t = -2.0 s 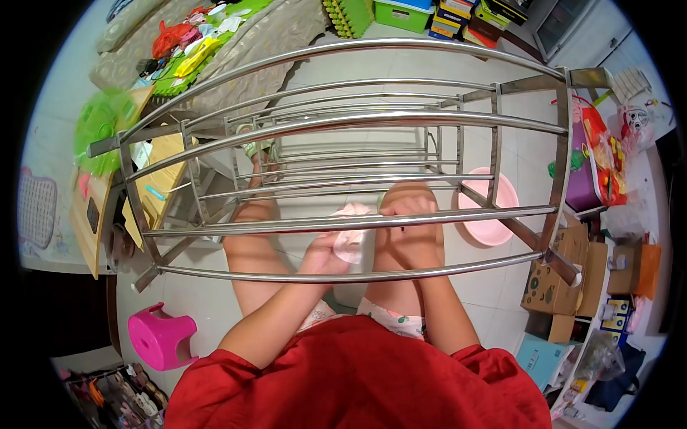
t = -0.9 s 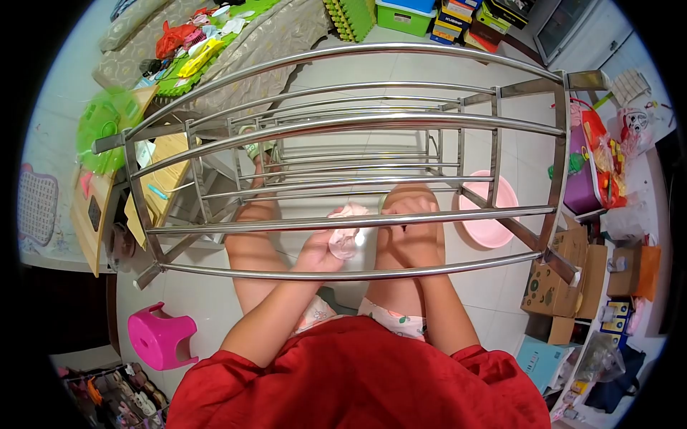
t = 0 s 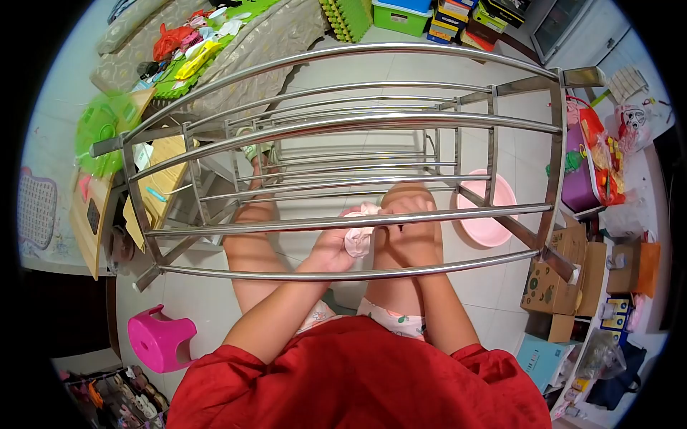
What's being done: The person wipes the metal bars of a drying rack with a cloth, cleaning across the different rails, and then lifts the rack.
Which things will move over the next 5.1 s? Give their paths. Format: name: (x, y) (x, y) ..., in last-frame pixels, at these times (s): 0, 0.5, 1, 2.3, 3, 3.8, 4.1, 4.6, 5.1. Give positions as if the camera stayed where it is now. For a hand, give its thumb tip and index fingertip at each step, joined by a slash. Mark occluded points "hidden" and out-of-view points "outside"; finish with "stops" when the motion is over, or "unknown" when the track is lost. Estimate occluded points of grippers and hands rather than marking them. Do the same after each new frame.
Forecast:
stainless steel rack: (347, 164) (346, 163) (346, 162) (374, 146) (380, 151) (373, 153) (373, 153) (372, 154) (365, 157)
pale pink cloth: (360, 231) (313, 233) (310, 234) (361, 223) (405, 228) (401, 233) (424, 208) (377, 211) (423, 211)
left hand: (357, 219)/(359, 207) (302, 220)/(310, 213) (302, 226)/(306, 212) (362, 214)/(369, 205) (406, 220)/(409, 208) (399, 239)/(403, 214) (414, 234)/(436, 221) (365, 229)/(386, 221) (412, 231)/(429, 220)
right hand: (387, 215)/(388, 217) (388, 215)/(386, 217) (384, 219)/(385, 218) (454, 210)/(455, 204) (446, 214)/(441, 209) stops

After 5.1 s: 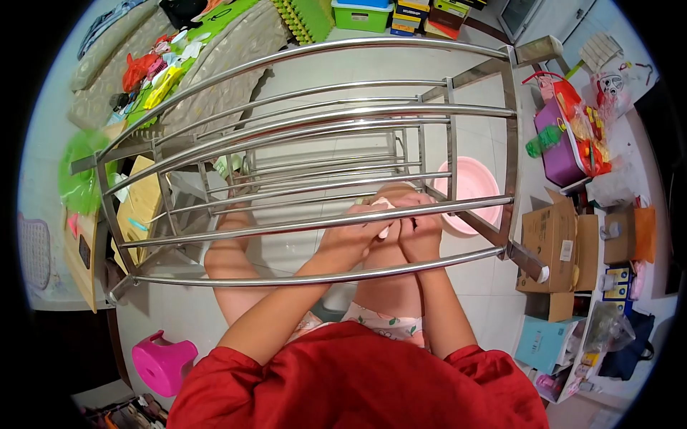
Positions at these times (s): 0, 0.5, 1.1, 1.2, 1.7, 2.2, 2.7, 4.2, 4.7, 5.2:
pale pink cloth: (383, 210) (345, 218) (382, 213) (380, 213) (334, 220) (383, 212) (369, 223) (434, 202) (427, 200) (418, 198)
left hand: (375, 232)/(390, 218) (332, 237)/(349, 215) (369, 233)/(387, 210) (365, 232)/(385, 212) (317, 241)/(339, 216) (368, 234)/(389, 211) (350, 235)/(365, 200) (347, 226)/(355, 208) (340, 229)/(353, 211) (339, 230)/(354, 213)
right hand: (405, 208)/(398, 204) (403, 210)/(399, 205) (410, 209)/(403, 203) (411, 209)/(403, 202) (411, 211)/(402, 205) (415, 211)/(406, 206) (399, 226)/(403, 211) (431, 216)/(435, 208) (435, 212)/(440, 201) (426, 219)/(422, 206)

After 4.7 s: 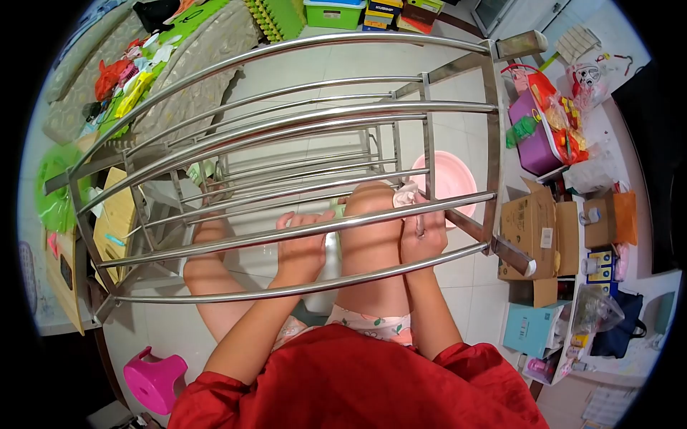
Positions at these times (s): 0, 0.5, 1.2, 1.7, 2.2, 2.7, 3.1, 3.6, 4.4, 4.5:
stainless steel rack: (305, 166) (304, 165) (305, 158) (304, 141) (312, 146) (320, 153) (322, 159) (321, 158) (313, 165) (311, 164)
pale pink cloth: (406, 197) (396, 197) (377, 228) (393, 220) (367, 212) (402, 200) (431, 191) (399, 229) (396, 216) (387, 212)
left hand: (319, 232)/(330, 213) (318, 233)/(332, 215) (328, 227)/(329, 216) (320, 217)/(320, 207) (336, 222)/(348, 203) (344, 228)/(358, 210) stops
right hand: (414, 210)/(419, 198) (406, 217)/(401, 204) (380, 240)/(384, 220) (395, 223)/(392, 218) (367, 214)/(362, 199) (404, 202)/(399, 187) (432, 204)/(431, 187) (398, 223)/(394, 217) (392, 217)/(393, 210) (381, 217)/(381, 209)

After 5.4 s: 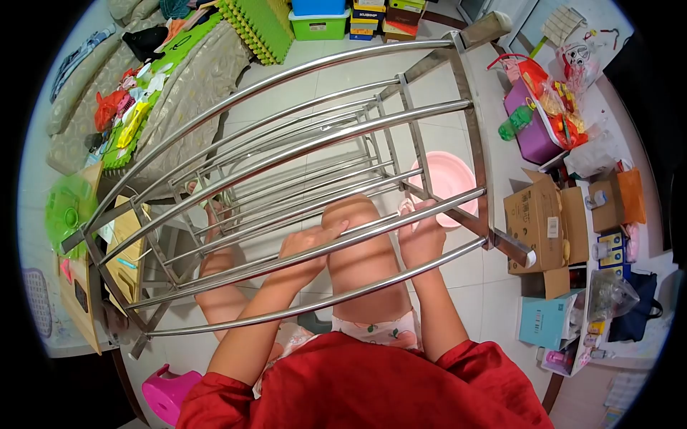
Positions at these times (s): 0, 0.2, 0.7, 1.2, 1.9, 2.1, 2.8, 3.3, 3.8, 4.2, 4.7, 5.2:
stainless steel rack: (298, 182) (296, 181) (294, 185) (311, 171) (306, 179) (305, 178) (305, 179) (303, 179) (301, 179) (298, 181) (294, 182) (291, 183)
pale pink cloth: (408, 212) (383, 221) (397, 185) (405, 172) (402, 169) (380, 176) (375, 197) (406, 184) (387, 183) (405, 181) (362, 195) (408, 177)
left hand: (339, 243)/(331, 240) (339, 243)/(330, 241) (332, 241)/(349, 222) (344, 218)/(349, 203) (325, 213)/(343, 188) stops
right hand: (405, 207)/(417, 207) (380, 219)/(391, 210) (398, 192)/(412, 176) (402, 178)/(411, 175) (410, 183)/(410, 166) (393, 191)/(390, 175) (381, 202)/(386, 188) (407, 192)/(415, 174) (385, 190)/(389, 174) (404, 185)/(404, 177) (358, 197)/(361, 191) (406, 191)/(414, 167)

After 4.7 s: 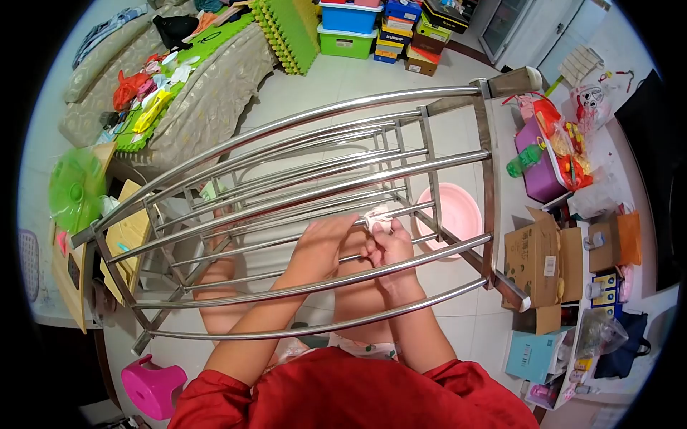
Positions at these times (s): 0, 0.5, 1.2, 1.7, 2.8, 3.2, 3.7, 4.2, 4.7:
stainless steel rack: (316, 201) (313, 201) (310, 201) (307, 202) (309, 201) (310, 201) (304, 203) (302, 205) (297, 204)
pale pink cloth: (378, 221) (426, 210) (418, 207) (390, 211) (419, 216) (410, 220) (341, 239) (398, 211) (346, 232)
left hand: (344, 237)/(355, 217) (334, 239)/(349, 217) (331, 240)/(339, 219) (324, 237)/(329, 224) (331, 243)/(347, 217) (328, 245)/(347, 217) (325, 239)/(335, 222) (322, 234)/(325, 224) (323, 238)/(318, 218)
right hand: (375, 223)/(378, 218) (422, 223)/(433, 202) (415, 218)/(418, 195) (389, 219)/(390, 200) (427, 215)/(427, 207) (412, 214)/(413, 211) (343, 235)/(338, 229) (395, 218)/(392, 201) (356, 231)/(358, 216)

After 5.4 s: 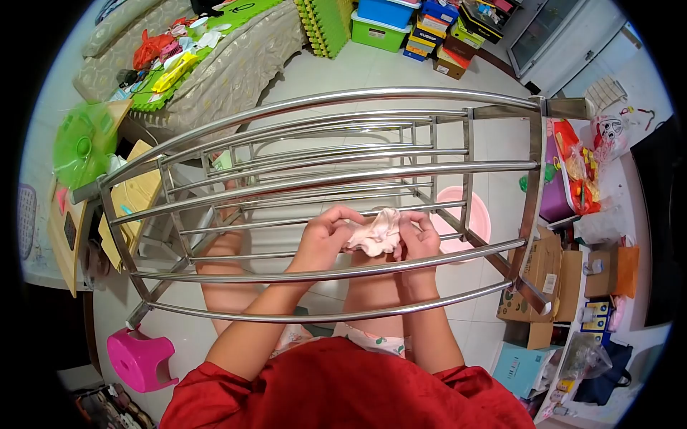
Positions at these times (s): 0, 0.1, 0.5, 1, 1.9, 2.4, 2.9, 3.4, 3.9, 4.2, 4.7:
pale pink cloth: (377, 233) (384, 231) (374, 222) (399, 211) (388, 216) (376, 222) (346, 222) (362, 217) (384, 215) (349, 224) (382, 224)
left hand: (354, 227)/(361, 221) (364, 234)/(369, 227) (359, 219)/(360, 214) (334, 218)/(338, 208) (337, 219)/(339, 211) (337, 221)/(339, 212) (336, 221)/(339, 212) (334, 220)/(339, 211) (328, 221)/(334, 209) stops
right hand: (402, 217)/(399, 216) (402, 213)/(401, 211) (403, 217)/(416, 199) (403, 215)/(404, 196) (399, 217)/(400, 197) (385, 221)/(380, 202) (358, 224)/(352, 207) (375, 222)/(370, 203) (394, 218)/(392, 199) (362, 229)/(353, 210) (392, 231)/(396, 214)

